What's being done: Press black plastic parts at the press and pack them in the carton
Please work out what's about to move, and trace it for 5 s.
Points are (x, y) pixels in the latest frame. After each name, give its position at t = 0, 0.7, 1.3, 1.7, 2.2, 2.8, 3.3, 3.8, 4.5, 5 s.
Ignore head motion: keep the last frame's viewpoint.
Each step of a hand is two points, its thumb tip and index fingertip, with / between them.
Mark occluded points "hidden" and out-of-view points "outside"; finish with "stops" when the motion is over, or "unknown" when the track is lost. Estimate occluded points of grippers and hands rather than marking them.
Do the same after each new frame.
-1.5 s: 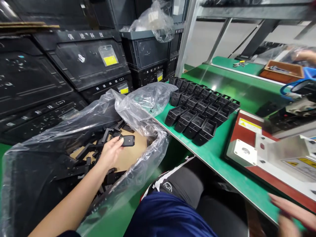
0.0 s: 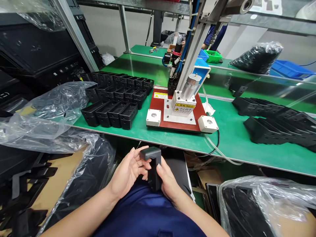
black L-shaped plastic cover: (154, 166) (155, 159) (149, 169) (158, 174) (162, 172) (162, 167) (161, 162) (162, 168) (165, 175) (190, 114)
left hand: (136, 148)/(149, 147) (141, 151)/(151, 146) (140, 155)/(152, 155) (149, 165)/(152, 171) (150, 170)/(151, 173) (154, 175)/(153, 165) (154, 175)/(150, 160) (155, 175)/(150, 156) (155, 175)/(152, 150) (185, 118)/(182, 96)
right hand: (157, 165)/(150, 154) (158, 170)/(156, 153) (161, 172)/(156, 165) (164, 175)/(157, 175) (167, 172)/(164, 170) (171, 168)/(179, 157) (164, 174)/(162, 155) (157, 179)/(162, 158) (169, 173)/(170, 160) (193, 127)/(208, 106)

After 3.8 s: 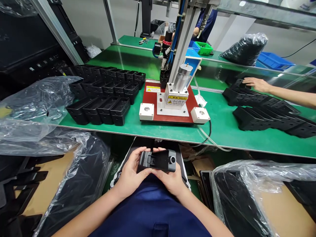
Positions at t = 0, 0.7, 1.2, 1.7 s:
black L-shaped plastic cover: (158, 160) (161, 166) (183, 104) (188, 67)
left hand: (151, 167)/(145, 149) (151, 167)/(147, 143) (177, 108)/(173, 85) (181, 53)/(182, 60)
right hand: (153, 170)/(157, 150) (164, 164)/(164, 151) (186, 117)/(200, 95) (192, 69)/(192, 63)

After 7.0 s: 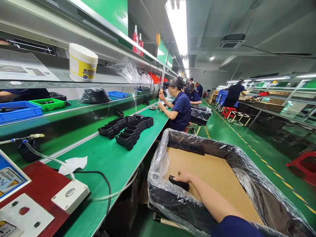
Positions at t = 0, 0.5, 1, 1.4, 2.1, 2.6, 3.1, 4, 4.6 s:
black hollow plastic housing: (179, 183) (179, 181) (108, 217) outside outside outside outside outside outside
right hand: (175, 178)/(178, 177) (170, 171)/(174, 172) (103, 235)/(112, 201) outside outside outside outside outside outside

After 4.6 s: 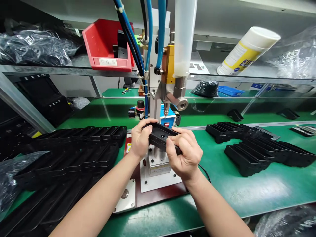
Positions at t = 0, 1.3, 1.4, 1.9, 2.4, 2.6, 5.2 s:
black hollow plastic housing: (163, 136) (138, 184) (137, 190) (131, 225) (131, 225) (95, 196) (107, 118)
left hand: (151, 126)/(158, 123) (117, 194)/(137, 176) (100, 219)/(124, 194) outside outside outside/(72, 225) outside
right hand: (169, 140)/(170, 150) outside/(191, 218) outside/(173, 227) outside outside/(172, 233) (178, 236)/(167, 213) (152, 225)/(159, 219)

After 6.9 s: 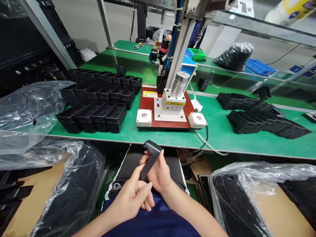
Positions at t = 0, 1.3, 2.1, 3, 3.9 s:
black L-shaped plastic cover: (151, 158) (155, 161) (147, 164) (144, 163) (142, 165)
left hand: (152, 181)/(148, 165) (154, 186)/(150, 164) (151, 185)/(152, 171) (144, 174)/(150, 169) (137, 164)/(144, 177)
right hand: (163, 149)/(146, 153) (168, 149)/(147, 157) (161, 162)/(145, 163) (157, 160)/(145, 163) (152, 167)/(144, 163)

